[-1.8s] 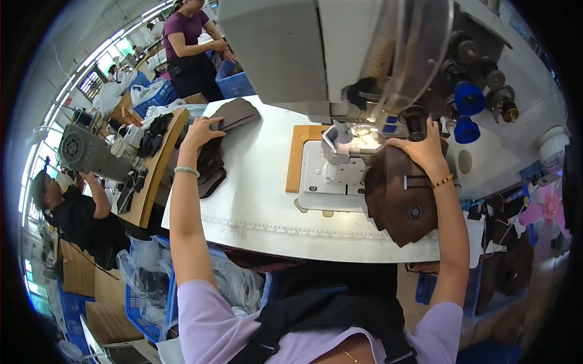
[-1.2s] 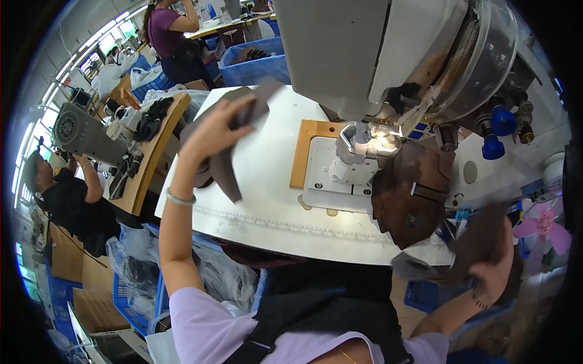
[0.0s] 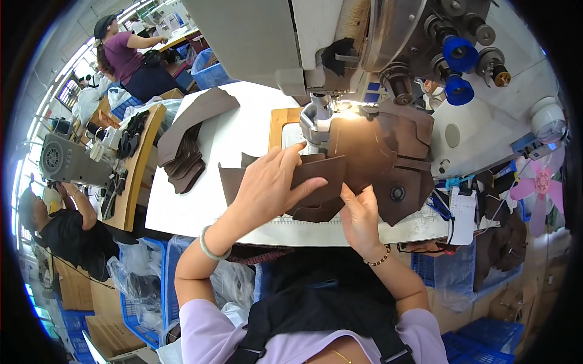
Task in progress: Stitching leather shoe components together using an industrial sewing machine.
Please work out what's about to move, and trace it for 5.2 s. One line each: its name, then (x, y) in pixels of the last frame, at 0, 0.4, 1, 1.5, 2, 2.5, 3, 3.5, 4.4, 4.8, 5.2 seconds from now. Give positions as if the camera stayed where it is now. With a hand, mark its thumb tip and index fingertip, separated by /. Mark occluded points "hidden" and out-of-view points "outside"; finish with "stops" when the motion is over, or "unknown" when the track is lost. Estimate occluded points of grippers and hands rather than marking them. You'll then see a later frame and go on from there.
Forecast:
curved brown leather strip: (269, 179) (275, 177) (274, 169) (281, 160) (283, 158) (284, 152) (285, 148) (284, 148) (280, 143) (274, 142) (274, 141)
left hand: (322, 185)/(295, 164) (322, 173)/(291, 163) (301, 162)/(276, 149) (317, 173)/(319, 135) (318, 173)/(322, 137) (319, 163)/(321, 126) (318, 162)/(320, 125) (315, 165)/(318, 128) (315, 157)/(322, 125) (290, 167)/(327, 138) (287, 165)/(329, 145)
right hand: (344, 186)/(348, 166) (377, 186)/(402, 169) (357, 165)/(346, 142) (357, 169)/(346, 152) (360, 171)/(346, 154) (359, 165)/(348, 144) (359, 165)/(348, 142) (357, 165)/(347, 143) (371, 178)/(370, 158) (343, 179)/(339, 166) (345, 174)/(343, 168)

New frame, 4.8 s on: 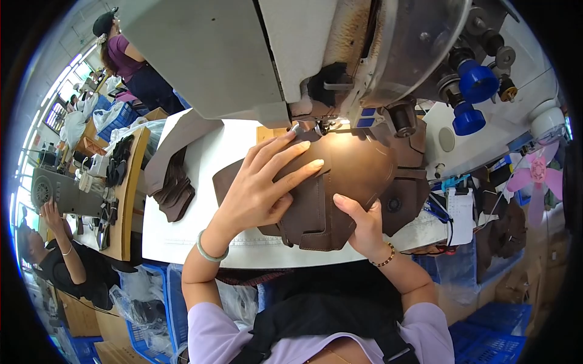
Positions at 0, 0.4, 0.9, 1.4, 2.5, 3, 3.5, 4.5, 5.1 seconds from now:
curved brown leather strip: (261, 168) (262, 167) (260, 166) (260, 157) (254, 156) (247, 169) (250, 168) (252, 159) (252, 154)
brown leather shoe upper: (335, 187) (336, 188) (336, 187) (337, 181) (333, 175) (327, 178) stops
left hand: (281, 193)/(317, 160) (278, 191)/(320, 167) (281, 194)/(321, 169) (284, 188)/(318, 156) (276, 178)/(308, 148) (272, 175)/(305, 141) (269, 174)/(306, 150) (277, 174)/(308, 153) (273, 167)/(307, 143)
right hand: (337, 199)/(332, 186) (339, 195)/(337, 188) (339, 195)/(338, 185) (338, 188)/(334, 179) (338, 178)/(330, 173) (330, 182)/(324, 163) (333, 183)/(326, 165) (330, 184)/(327, 167) (329, 183)/(324, 172)

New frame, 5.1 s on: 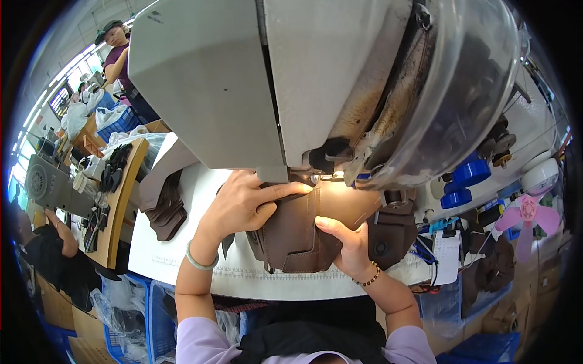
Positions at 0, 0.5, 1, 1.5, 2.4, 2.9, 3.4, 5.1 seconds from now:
curved brown leather strip: (248, 191) (248, 188) (248, 188) (246, 190) (241, 186) (242, 202) (291, 245) (295, 243)
brown leather shoe upper: (319, 220) (320, 220) (320, 219) (316, 217) (312, 210) (314, 213) (347, 232) (342, 229)
left hand: (267, 206)/(302, 186) (266, 205)/(300, 186) (267, 205)/(297, 183) (266, 199)/(299, 182) (270, 135)/(283, 128) (287, 167)/(288, 157) (300, 189)/(304, 193) (272, 196)/(282, 178)
right hand: (319, 227)/(315, 216) (325, 217)/(322, 205) (326, 212)/(323, 200) (322, 212)/(319, 205) (362, 163)/(359, 186) (388, 195)/(383, 185) (358, 221)/(346, 201) (343, 208)/(330, 187)

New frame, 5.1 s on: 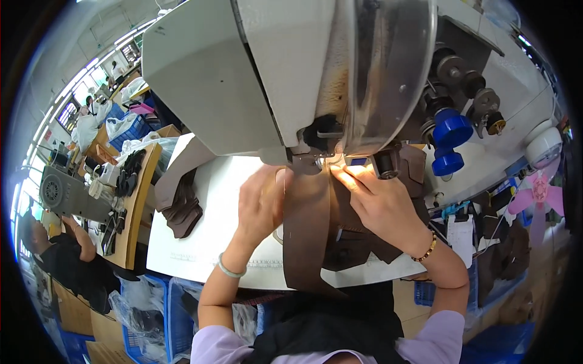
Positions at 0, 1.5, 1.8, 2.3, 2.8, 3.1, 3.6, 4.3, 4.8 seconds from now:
curved brown leather strip: (305, 229) (291, 252) (301, 241) (306, 237) stops
left hand: (282, 185)/(290, 166) (302, 210)/(317, 183) (302, 211)/(318, 187) (304, 212)/(321, 187) (301, 211)/(320, 186) (302, 211)/(321, 184) (304, 205)/(317, 183) (313, 202)/(324, 192) (313, 201)/(319, 195)
right hand: (351, 193)/(336, 173) (344, 172)/(371, 148) (343, 167)/(364, 153) (350, 171)/(361, 163) (349, 166)/(365, 154) (348, 162)/(368, 149) (344, 159)/(356, 141) (348, 159)/(363, 147) (361, 169)/(363, 158)

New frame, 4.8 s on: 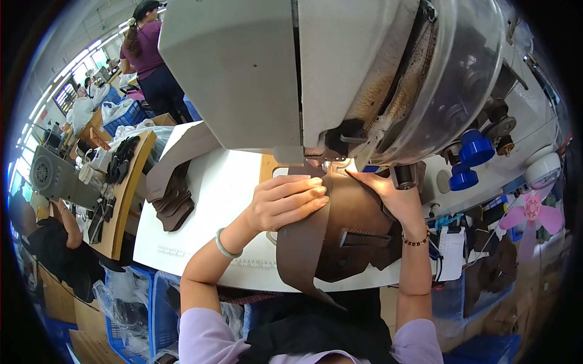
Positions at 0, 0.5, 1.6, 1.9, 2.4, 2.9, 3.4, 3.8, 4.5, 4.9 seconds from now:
left hand: (313, 204)/(320, 197) (314, 202)/(320, 194) (313, 209)/(321, 209) (313, 213)/(320, 212) (313, 210)/(323, 210) (312, 211)/(321, 207) (309, 211)/(322, 204) (310, 209)/(321, 203) (302, 208)/(308, 194) (303, 226)/(318, 219)
right hand: (361, 174)/(364, 163) (371, 170)/(378, 152) (366, 221)/(359, 214) (367, 222)/(361, 216) (366, 221)/(361, 217) (384, 163)/(375, 182) (373, 171)/(387, 180) (374, 166)/(383, 162) (356, 255)/(350, 233) (358, 254)/(352, 243)

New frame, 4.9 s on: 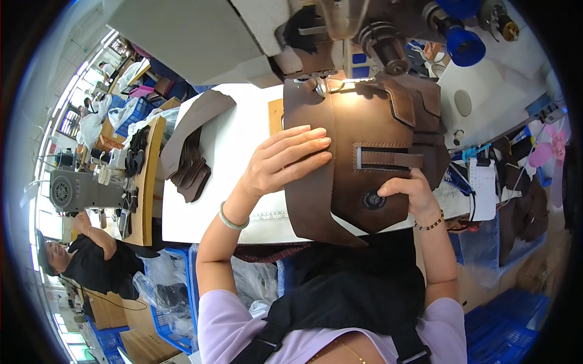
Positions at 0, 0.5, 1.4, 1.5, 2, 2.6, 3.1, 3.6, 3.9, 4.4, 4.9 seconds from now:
curved brown leather strip: (308, 173) (310, 172) (318, 170) (319, 171) (320, 167) (323, 169) (324, 166) (318, 176) (315, 171) (315, 166) (317, 166)
brown leather shoe upper: (367, 139) (369, 140) (377, 138) (378, 136) (378, 129) (368, 132) (373, 130) (373, 139) stops
left hand: (314, 163)/(327, 152) (317, 160)/(327, 151) (315, 158)/(323, 148) (316, 158)/(323, 146) (321, 165)/(323, 153) (326, 167)/(326, 149) (328, 168)/(328, 151) (323, 169)/(327, 159) (321, 171)/(328, 163) (323, 169)/(330, 162) (325, 162)/(332, 157)
right hand: (381, 190)/(373, 178) (382, 188)/(372, 167) (382, 182)/(375, 174) (381, 182)/(373, 171) (384, 183)/(374, 163) (358, 188)/(360, 152) (361, 193)/(372, 172) (365, 176)/(363, 150) (366, 184)/(355, 162) (366, 190)/(353, 158) (367, 191)/(356, 163)

